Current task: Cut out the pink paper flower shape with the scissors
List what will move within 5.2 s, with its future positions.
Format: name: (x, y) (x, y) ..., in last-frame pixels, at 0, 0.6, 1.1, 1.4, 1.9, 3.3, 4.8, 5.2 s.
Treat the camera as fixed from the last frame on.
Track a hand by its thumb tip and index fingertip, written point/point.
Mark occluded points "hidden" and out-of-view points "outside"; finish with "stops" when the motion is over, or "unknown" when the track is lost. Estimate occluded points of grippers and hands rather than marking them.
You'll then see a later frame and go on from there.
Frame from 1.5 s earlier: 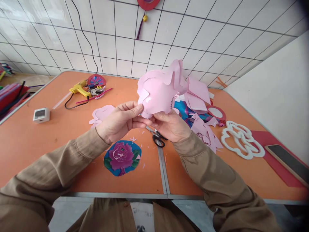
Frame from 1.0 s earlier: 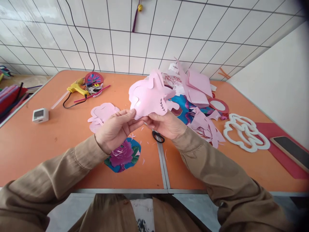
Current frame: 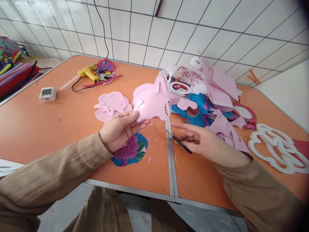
pink paper flower cutout with black marking: (152, 101) (146, 99) (150, 104) (152, 107) (159, 115) (163, 116) (158, 108) (160, 108)
black-handled scissors: (176, 139) (171, 144) (171, 138) (172, 137) (173, 138) (176, 141) (172, 140) (170, 140)
left hand: (139, 113)/(142, 112) (134, 110)/(136, 109) (136, 113)/(139, 114) (138, 115)/(140, 116) (142, 120)/(146, 123) (144, 119)/(146, 127) (145, 115)/(145, 122) (147, 116)/(144, 124)
right hand: (176, 142)/(169, 128) (170, 160)/(164, 140) (177, 141)/(165, 134) (180, 139)/(166, 134) (183, 138)/(170, 134) (185, 137)/(173, 136) (184, 141)/(170, 136) (180, 142)/(168, 136)

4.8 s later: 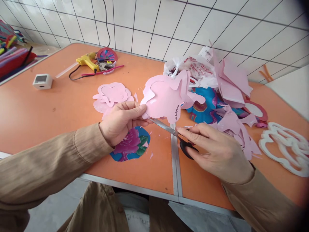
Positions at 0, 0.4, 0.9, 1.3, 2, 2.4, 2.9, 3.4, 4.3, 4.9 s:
pink paper flower cutout with black marking: (164, 97) (166, 97) (167, 97) (165, 96) (160, 96) (162, 98) (160, 98) (162, 101) (156, 100) (158, 121)
black-handled scissors: (177, 135) (175, 135) (176, 136) (175, 137) (174, 136) (175, 135) (175, 135) (176, 136) (169, 140) (183, 131)
left hand: (149, 106)/(148, 113) (151, 107)/(147, 115) (154, 106)/(147, 115) (152, 105)/(148, 113) (155, 106)/(150, 112) (152, 108)/(148, 116) (154, 107)/(150, 115) (153, 109)/(149, 115) (142, 96)/(136, 103) (142, 107)/(134, 111)
right hand: (190, 136)/(175, 131) (186, 137)/(173, 131) (186, 138)/(174, 131) (186, 141)/(172, 132) (184, 141)/(172, 131) (186, 141)/(172, 132) (188, 140)/(172, 133) (186, 142)/(171, 133) (180, 142)/(172, 139) (181, 131)/(180, 132)

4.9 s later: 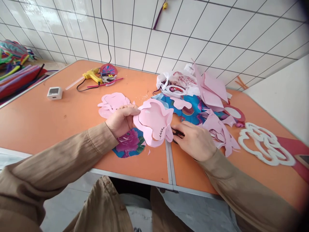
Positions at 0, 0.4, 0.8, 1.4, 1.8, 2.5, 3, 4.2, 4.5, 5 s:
pink paper flower cutout with black marking: (153, 122) (154, 124) (154, 141) (152, 135) (155, 132) (154, 132) (154, 133) (155, 136) (155, 136) (155, 134)
black-handled scissors: (175, 131) (174, 135) (174, 140) stops
left hand: (141, 112)/(135, 115) (143, 115)/(133, 118) (146, 128)/(142, 132) (149, 116)/(143, 123) (151, 117)/(145, 123) (148, 117)/(144, 124) (150, 118)/(144, 124) (149, 121)/(146, 128) (150, 121)/(148, 128) (148, 119)/(149, 124)

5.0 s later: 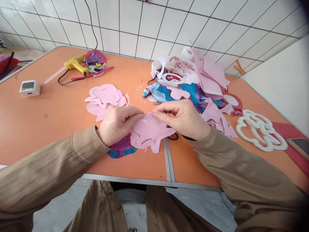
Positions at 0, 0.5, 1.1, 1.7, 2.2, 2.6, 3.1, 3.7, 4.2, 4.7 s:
pink paper flower cutout with black marking: (151, 130) (149, 131) (149, 132) (149, 131) (151, 132) (150, 132) (151, 129) (151, 132) (151, 134) (147, 121)
left hand: (143, 114)/(144, 119) (143, 115)/(143, 121) (144, 116)/(146, 122) (145, 116)/(145, 121) (146, 117)/(147, 121) (143, 113)/(145, 118) (146, 111)/(143, 116) (143, 115)/(141, 121) (145, 117)/(138, 125) (138, 107)/(132, 115)
right hand: (151, 113)/(151, 120) (152, 113)/(141, 112) (153, 112)/(147, 118) (155, 112)/(154, 119) (153, 114)/(156, 117) (151, 113)/(150, 112) (155, 111)/(152, 111) (155, 113)/(152, 115) (151, 116)/(149, 115) (157, 114)/(165, 120)

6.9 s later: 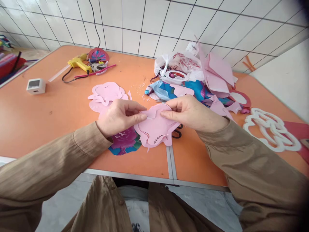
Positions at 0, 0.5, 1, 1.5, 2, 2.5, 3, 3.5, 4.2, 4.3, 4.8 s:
pink paper flower cutout with black marking: (155, 126) (154, 127) (153, 129) (153, 133) (154, 134) (155, 130) (158, 125) (159, 119) (160, 114) stops
left hand: (148, 115)/(146, 114) (144, 115)/(145, 115) (143, 115)/(141, 121) (146, 118)/(143, 123) (148, 118)/(145, 123) (147, 108)/(142, 123) (152, 116)/(138, 124) (156, 121)/(146, 126) (147, 118)/(141, 127) (147, 118)/(141, 126) (148, 119)/(145, 125)

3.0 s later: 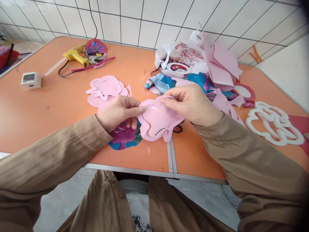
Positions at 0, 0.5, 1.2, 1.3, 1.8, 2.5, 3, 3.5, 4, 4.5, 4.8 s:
pink paper flower cutout with black marking: (158, 119) (160, 113) (161, 108) (160, 107) (160, 109) (154, 133) (153, 126) (154, 125) stops
left hand: (152, 110)/(138, 119) (156, 115)/(146, 121) (147, 113)/(141, 122) (147, 113)/(141, 121) (148, 114)/(145, 120) (151, 118)/(145, 123) (149, 114)/(141, 121) (151, 115)/(142, 121) (149, 112)/(139, 118) stops
right hand: (158, 98)/(169, 108) (162, 94)/(169, 101) (166, 89)/(170, 99) (166, 89)/(171, 98) (165, 90)/(168, 99) (149, 113)/(157, 122) (155, 106)/(156, 112) (155, 103)/(157, 113) (155, 107)/(159, 109) (158, 105)/(160, 110) (155, 104)/(159, 113)

